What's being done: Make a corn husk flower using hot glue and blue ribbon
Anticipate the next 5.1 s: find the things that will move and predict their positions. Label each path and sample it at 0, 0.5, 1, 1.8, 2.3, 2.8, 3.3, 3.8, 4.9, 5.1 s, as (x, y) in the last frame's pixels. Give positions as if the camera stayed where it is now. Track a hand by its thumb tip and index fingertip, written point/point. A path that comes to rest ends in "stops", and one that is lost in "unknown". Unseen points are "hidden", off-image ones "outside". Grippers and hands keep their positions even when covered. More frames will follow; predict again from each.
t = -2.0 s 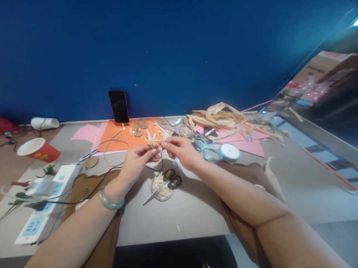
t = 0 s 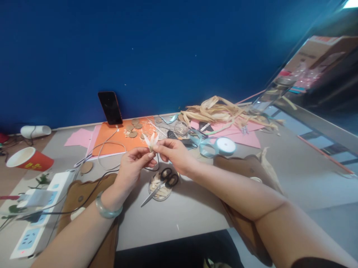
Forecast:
corn husk flower: (151, 143) (150, 143) (152, 143) (154, 144) (154, 144) (153, 143) (152, 143) (146, 140) (131, 134) (132, 134)
black hot glue gun: (178, 138) (178, 138) (178, 138) (178, 138) (178, 138) (178, 138) (178, 138) (172, 140) (174, 120) (167, 130)
left hand: (154, 154)/(150, 151) (154, 153)/(151, 150) (155, 154)/(151, 152) (157, 154)/(154, 153) (155, 155)/(153, 154) (154, 153)/(154, 152) (153, 153)/(153, 155) (147, 148)/(145, 150) (135, 140)/(136, 143) (136, 140)/(136, 143)
right hand: (153, 146)/(157, 151) (154, 145)/(156, 151) (152, 148)/(157, 152) (151, 149)/(158, 153) (153, 150)/(158, 153) (154, 149)/(156, 152) (154, 148)/(157, 152) (175, 137)/(174, 138) (169, 130)/(170, 129) (162, 139)/(162, 143)

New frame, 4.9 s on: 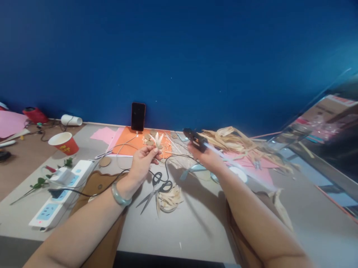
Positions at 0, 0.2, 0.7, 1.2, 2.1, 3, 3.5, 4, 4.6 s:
corn husk flower: (157, 141) (158, 142) (161, 143) (162, 143) (162, 144) (162, 144) (161, 143) (160, 143) (167, 148)
black hot glue gun: (196, 139) (191, 146) (183, 155) (183, 155) (182, 156) (182, 156) (183, 156) (188, 151) (189, 157)
left hand: (160, 148)/(158, 150) (161, 148)/(158, 150) (163, 150)/(161, 152) (163, 151)/(163, 154) (164, 151)/(163, 155) (164, 151)/(162, 155) (164, 151)/(162, 154) (161, 149)/(160, 152) (168, 156)/(166, 160)
right hand: (189, 147)/(189, 146) (185, 153)/(182, 156) (177, 162)/(177, 168) (176, 162)/(178, 169) (176, 162)/(178, 169) (176, 163)/(181, 173) (177, 162)/(180, 171) (192, 156)/(192, 151) (183, 158)/(180, 152)

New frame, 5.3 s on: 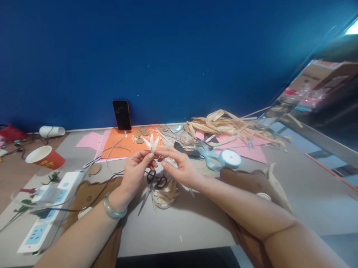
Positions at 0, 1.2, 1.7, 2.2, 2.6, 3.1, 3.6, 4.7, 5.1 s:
corn husk flower: (152, 145) (154, 146) (155, 147) (155, 147) (153, 146) (156, 151) (154, 152) (149, 147) (149, 147)
left hand: (154, 153)/(153, 155) (157, 155)/(155, 157) (158, 155)/(155, 158) (157, 156)/(155, 158) (156, 155)/(153, 155) (159, 159)/(157, 160) (161, 160)/(158, 162) (154, 155)/(151, 156) (156, 155)/(153, 157)
right hand: (163, 162)/(153, 154) (165, 165)/(156, 155) (166, 165)/(156, 156) (166, 164)/(157, 155) (160, 161)/(160, 157) (159, 163)/(159, 165) (161, 162)/(161, 165) (169, 173)/(165, 172) (167, 190)/(167, 193)

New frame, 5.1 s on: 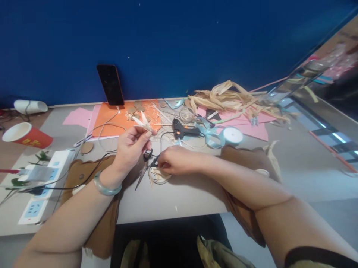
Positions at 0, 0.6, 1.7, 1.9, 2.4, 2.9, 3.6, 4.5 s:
corn husk flower: (144, 123) (144, 122) (150, 125) (153, 128) (148, 125) (148, 125) (153, 130) (158, 132)
corn husk petal: hidden hidden (167, 119) (166, 123) (162, 130) (162, 129) (173, 123) (172, 125)
left hand: (152, 132)/(148, 135) (152, 131)/(150, 134) (156, 134)/(157, 137) (160, 138)/(157, 140) (155, 135)/(152, 140) (157, 135)/(156, 137) (157, 138)/(156, 140) (158, 141)/(157, 141)
right hand: (165, 168)/(165, 171) (163, 164)/(165, 167) (167, 127)/(169, 117) (166, 126)/(170, 119) (163, 131)/(164, 128) (166, 130)/(167, 132) (169, 128)/(173, 131) (169, 132)/(172, 133)

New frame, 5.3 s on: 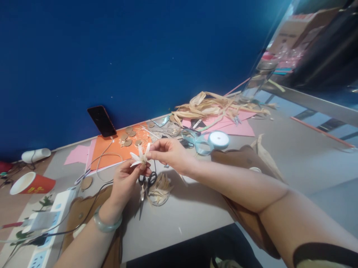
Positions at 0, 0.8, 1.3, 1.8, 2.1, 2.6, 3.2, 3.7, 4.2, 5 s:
corn husk flower: (141, 156) (131, 150) (127, 147) (123, 146) stops
black hot glue gun: hidden (168, 145) (166, 146) (161, 119) (151, 137) (147, 147) stops
corn husk petal: (148, 149) (138, 145) (132, 141) (128, 139) (128, 139) hidden hidden hidden hidden hidden
left hand: (144, 164)/(145, 166) (136, 160)/(135, 160) (130, 156)/(131, 156) (127, 154)/(128, 154) (128, 154)/(129, 154) (128, 155)/(129, 156) stops
right hand: (147, 156)/(150, 154) (174, 147)/(172, 145) (176, 146)/(168, 138) (162, 129)/(161, 129) (154, 147)/(157, 157) (151, 156)/(145, 152) (150, 156)/(142, 151) (149, 155)/(142, 151) (151, 156)/(146, 154) (149, 157)/(137, 150)

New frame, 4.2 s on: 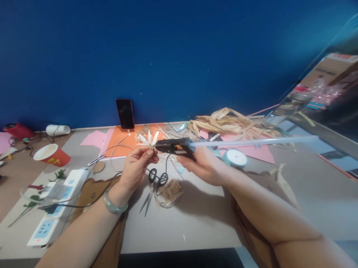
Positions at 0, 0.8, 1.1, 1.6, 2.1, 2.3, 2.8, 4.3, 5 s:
corn husk flower: (149, 141) (149, 140) (149, 140) (148, 140) (146, 140) (149, 142) (155, 147) (157, 148) (158, 148)
black hot glue gun: (175, 147) (176, 147) (176, 147) (175, 147) (180, 146) (181, 147) hidden (202, 154) (202, 154)
left hand: (153, 151)/(152, 153) (153, 150)/(152, 153) (153, 150)/(152, 153) (152, 150)/(150, 151) (150, 149)/(148, 148) (152, 152)/(151, 152) (158, 156)/(157, 157) (158, 156)/(158, 160) (159, 156)/(159, 160)
right hand: (179, 156)/(172, 154) (178, 157)/(166, 147) (178, 158)/(166, 149) (179, 156)/(168, 150) (191, 148)/(185, 143) (191, 151)/(185, 143) (172, 156)/(165, 149) (171, 171)/(158, 154) (175, 165)/(173, 139)

